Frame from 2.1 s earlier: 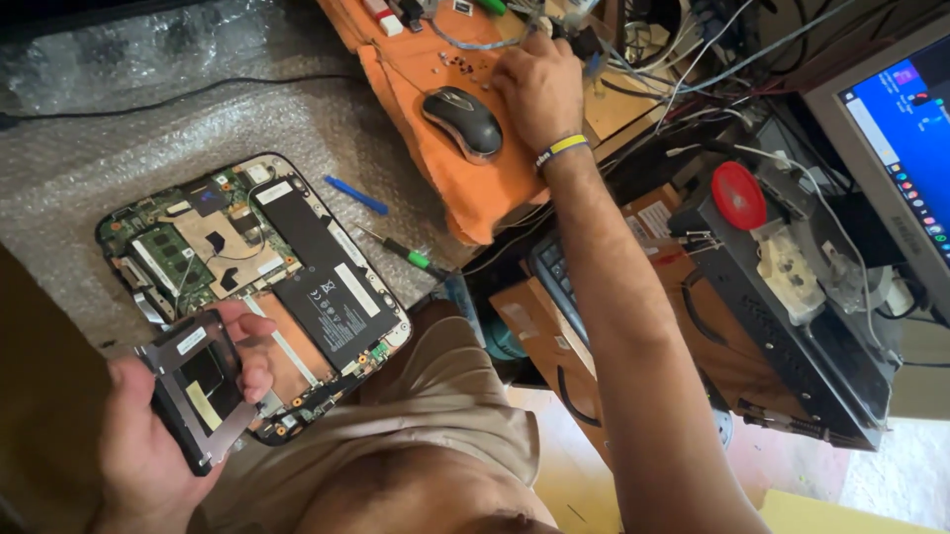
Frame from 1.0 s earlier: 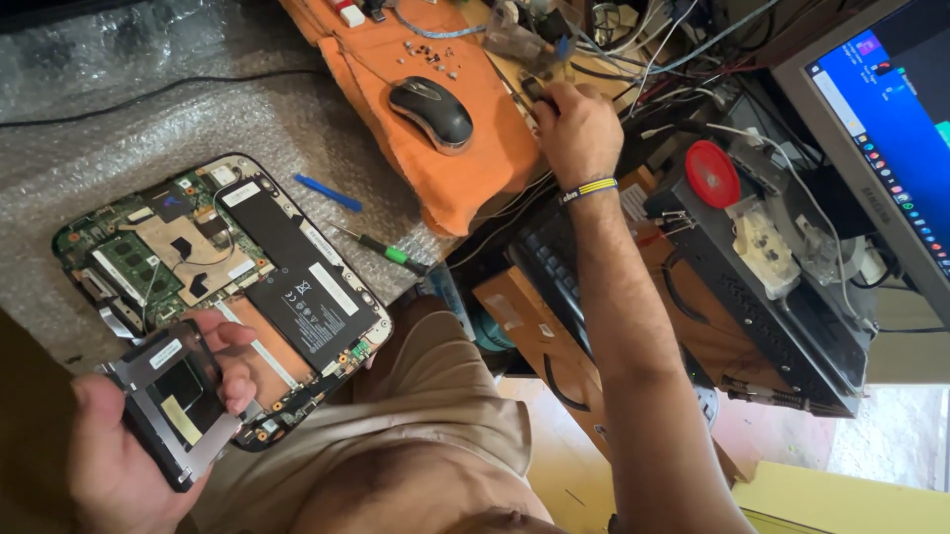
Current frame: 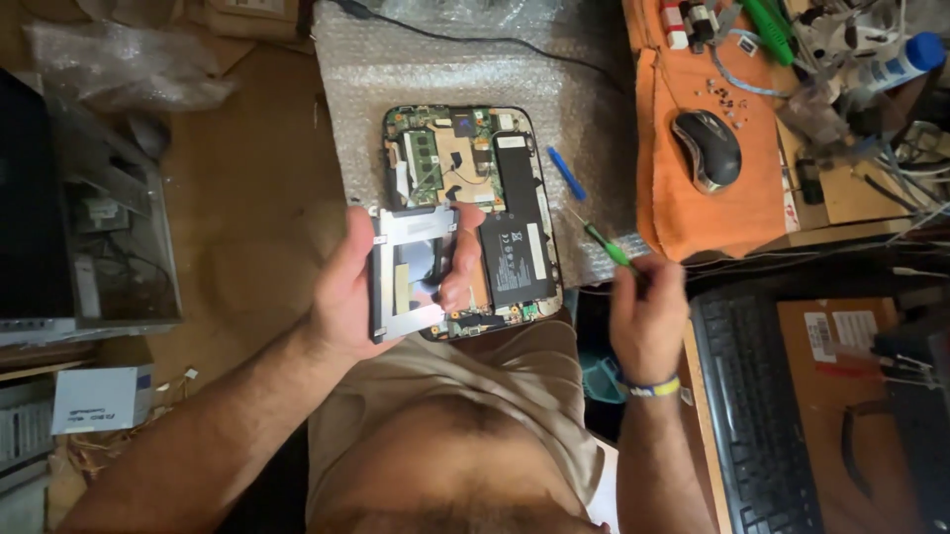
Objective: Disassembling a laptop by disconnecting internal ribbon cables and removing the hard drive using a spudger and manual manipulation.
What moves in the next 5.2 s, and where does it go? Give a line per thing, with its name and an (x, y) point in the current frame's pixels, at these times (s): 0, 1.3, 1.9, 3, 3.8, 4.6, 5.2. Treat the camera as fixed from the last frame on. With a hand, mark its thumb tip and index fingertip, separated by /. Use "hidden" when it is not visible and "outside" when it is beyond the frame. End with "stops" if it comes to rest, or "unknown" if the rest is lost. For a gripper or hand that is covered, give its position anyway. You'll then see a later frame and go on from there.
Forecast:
WD Blue laptop hard drive: (413, 271) (434, 282) (439, 279) (435, 272) (433, 272) (434, 269) (409, 268)
metal hard drive caddy: (413, 271) (437, 282) (442, 279) (437, 272) (435, 272) (436, 270) (411, 268)
green and black screwdriver: (610, 248) (527, 316) (528, 297) (512, 269) (512, 266) (528, 260) (814, 168)
left hand: (355, 214)/(480, 216) (413, 256)/(483, 230) (438, 238)/(477, 240) (430, 218)/(469, 238) (430, 213)/(464, 232) (423, 206)/(465, 232) (388, 208)/(442, 223)
right hand: (625, 269)/(640, 262) (566, 339)/(574, 319) (525, 311)/(534, 276) (532, 277)/(528, 267) (530, 271)/(524, 262) (523, 265)/(523, 244) (793, 198)/(813, 147)

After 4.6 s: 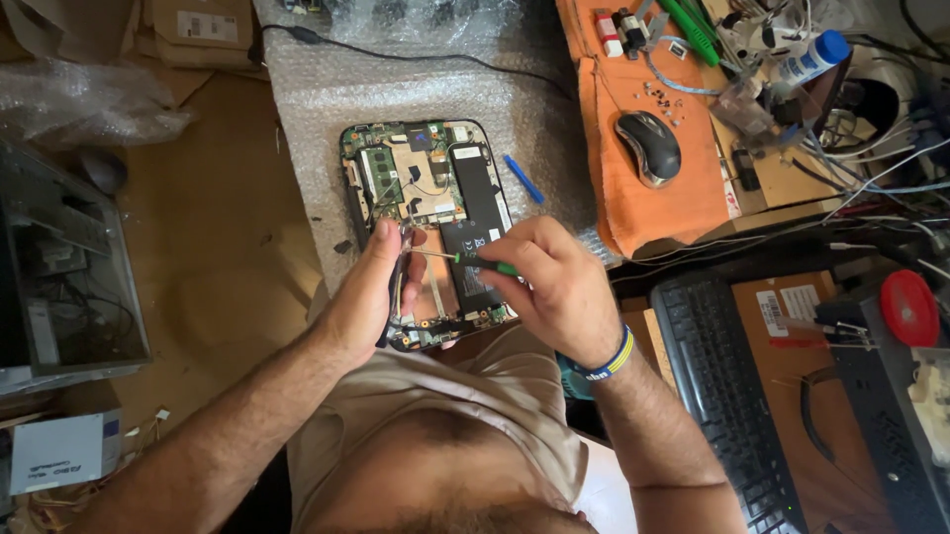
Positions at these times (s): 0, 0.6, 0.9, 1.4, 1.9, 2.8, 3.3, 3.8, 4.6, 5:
WD Blue laptop hard drive: (398, 282) (372, 282) (378, 285) (380, 282) (378, 282) (349, 275) (332, 279) (356, 290) (366, 287) (357, 281)
metal hard drive caddy: (399, 282) (374, 283) (379, 286) (382, 283) (380, 283) (350, 274) (334, 279) (359, 290) (368, 287) (358, 281)
green and black screwdriver: (484, 264) (729, 158) (720, 158) (711, 157) (718, 164) (551, 326) (469, 338) (451, 327) stops
left hand: (380, 221)/(426, 243) (346, 225)/(402, 236) (354, 233)/(409, 246) (357, 230)/(408, 239) (353, 228)/(406, 237) (277, 229)/(406, 209) (256, 239)/(398, 207) (320, 272)/(421, 219) (341, 248)/(413, 212) (313, 239)/(408, 219)
right hand: (481, 269)/(479, 250) (725, 185)/(735, 139) (718, 176)/(716, 150) (717, 172)/(697, 125) (717, 176)/(713, 123) (552, 346)/(554, 317) (481, 355)/(477, 328) (476, 342)/(467, 326) (462, 332)/(472, 319) (464, 330)/(468, 315)

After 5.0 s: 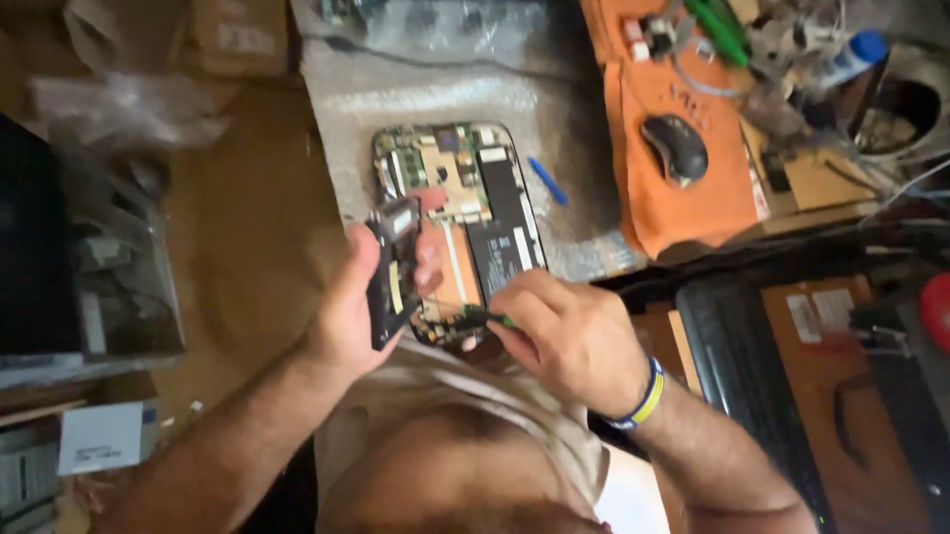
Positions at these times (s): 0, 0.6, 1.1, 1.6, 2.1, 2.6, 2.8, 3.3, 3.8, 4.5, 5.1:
green and black screwdriver: (485, 314) (484, 311) (477, 307) (484, 308) (492, 302) (774, 167) (759, 162) (753, 162) (767, 162) (665, 253) (466, 358)
left hand: (355, 231)/(442, 214) (355, 227)/(438, 203) (356, 226)/(431, 226) (353, 223)/(431, 220) (343, 217)/(419, 218) (342, 222)/(424, 200) (356, 229)/(433, 203) (361, 224)/(431, 202) (362, 222)/(434, 198) (356, 227)/(434, 191) (351, 237)/(424, 194)
right hand: (493, 323)/(497, 309) (488, 323)/(494, 304) (484, 311)/(498, 301) (474, 316)/(490, 287) (493, 312)/(499, 297) (779, 185)/(786, 148) (755, 173)/(758, 147) (753, 177)/(726, 129) (763, 177)/(766, 120) (690, 259)/(678, 250) (489, 385)/(483, 355)

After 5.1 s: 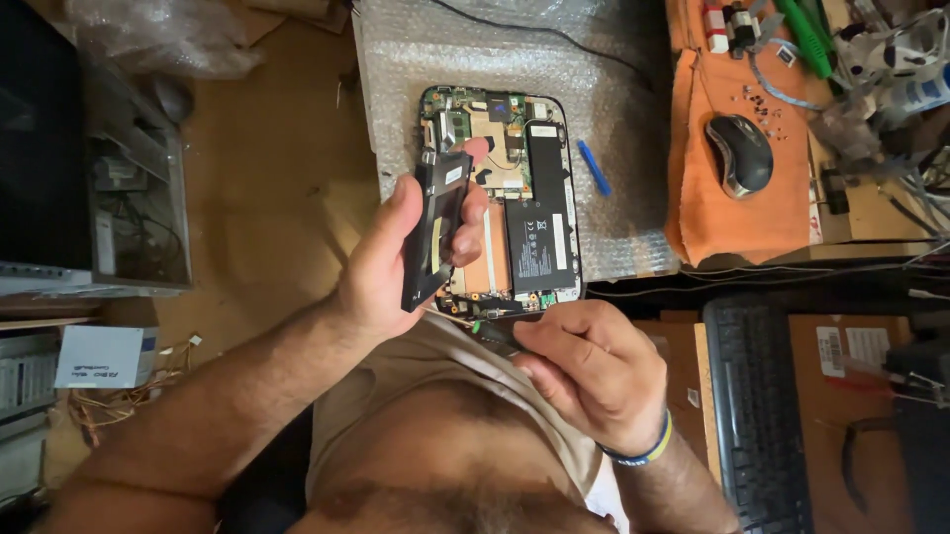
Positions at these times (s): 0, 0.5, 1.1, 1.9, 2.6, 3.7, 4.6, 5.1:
WD Blue laptop hard drive: (436, 230) (437, 235) (447, 241) (443, 236) (442, 235) (440, 234) (419, 221) (424, 221)
metal hard drive caddy: (439, 230) (440, 235) (451, 241) (447, 236) (447, 236) (445, 234) (420, 222) (425, 222)
green and black screwdriver: (503, 331) (496, 330) (503, 322) (506, 316) (506, 309) (503, 305) (759, 202) (826, 172)
left hand: (406, 182)/(483, 151) (411, 194)/(487, 154) (442, 196)/(487, 170) (439, 191)/(480, 171) (437, 191)/(478, 170) (434, 186)/(474, 207) (395, 171)/(452, 168) (402, 176)/(458, 166)
right hand: (523, 362)/(522, 330) (523, 354)/(517, 321) (503, 331)/(521, 310) (505, 339)/(512, 305) (506, 323)/(512, 304) (497, 321)/(503, 288) (755, 235)/(756, 199) (804, 187)/(805, 155)

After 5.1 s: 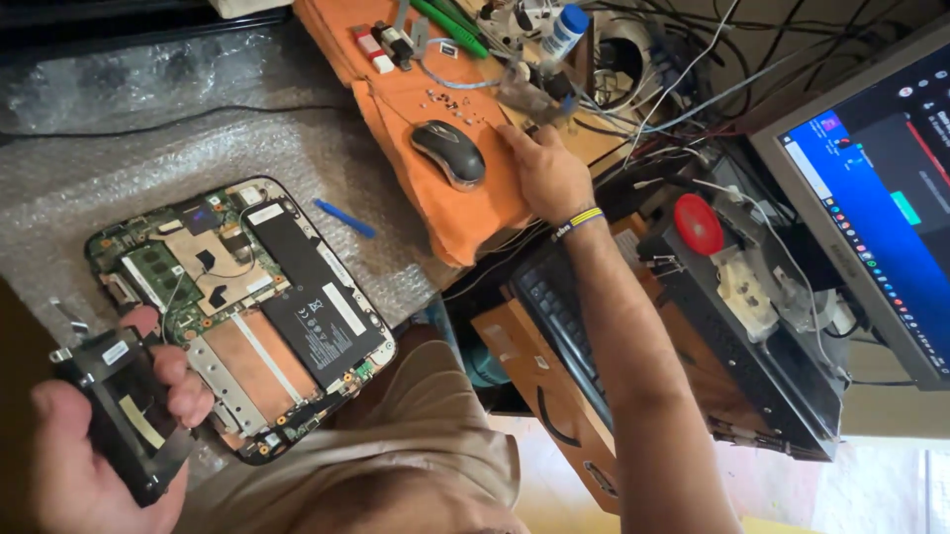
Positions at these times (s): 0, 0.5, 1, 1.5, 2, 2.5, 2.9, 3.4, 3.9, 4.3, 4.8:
WD Blue laptop hard drive: (128, 412) (124, 409) (124, 412) (134, 440) (117, 463) (181, 408) (191, 392) (219, 409) (228, 420) (215, 421) (240, 430)
metal hard drive caddy: (129, 412) (126, 409) (124, 412) (134, 440) (117, 463) (185, 407) (230, 374) (265, 386) (273, 391) (265, 393) (282, 385)
green and black screwdriver: (525, 132) (516, 145) (527, 140) (385, 234) (374, 247) (373, 261) stops
left hand: (45, 395)/(146, 324) (44, 389)/(144, 320) (34, 392)/(149, 323) (33, 426)/(182, 335) (4, 450)/(203, 346) (153, 391)/(145, 340) (194, 376)/(144, 344) (201, 397)/(146, 369) (220, 404)/(160, 377) (202, 407)/(145, 380) (234, 421)/(172, 397)
right hand: (517, 151)/(504, 125) (520, 153)/(487, 118) (534, 153)/(514, 125) (389, 249)/(386, 224) (380, 267)/(385, 232) outside/(204, 448) (270, 432)/(271, 401) (290, 415)/(290, 410) (285, 424)/(291, 419) (276, 447)/(292, 434) (278, 412)/(290, 389)

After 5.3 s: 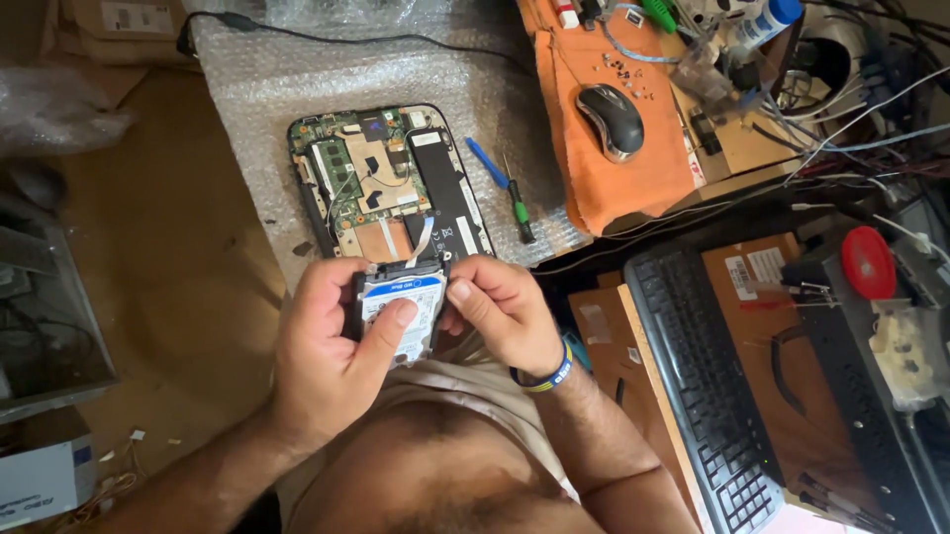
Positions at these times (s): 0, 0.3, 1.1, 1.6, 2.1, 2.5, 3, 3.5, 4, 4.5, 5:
WD Blue laptop hard drive: (401, 311) (405, 321) (401, 316) (397, 312) (394, 311) (366, 299) (359, 294) (352, 288) (375, 296) (333, 322) (322, 326)
metal hard drive caddy: (441, 301) (442, 313) (442, 306) (437, 303) (434, 301) (414, 285) (405, 279) (393, 271) (394, 291) (392, 298) (469, 231)
left hand: (402, 296)/(365, 265) (412, 318)/(381, 286) (400, 311)/(369, 277) (396, 309)/(362, 277) (392, 307)/(354, 283) (357, 280)/(329, 254) (343, 269)/(323, 250) (330, 260)/(329, 240) (331, 246)/(364, 257) (257, 254)/(367, 250) (241, 262)/(366, 263)
right hand: (453, 286)/(443, 304) (449, 280)/(451, 281) (438, 304)/(448, 305) (448, 289)/(449, 300) (446, 282)/(447, 298) (423, 336)/(426, 340) (437, 345)/(418, 347) (407, 350)/(415, 344) (425, 342)/(428, 321) (408, 331)/(413, 311) (539, 226)/(536, 239)

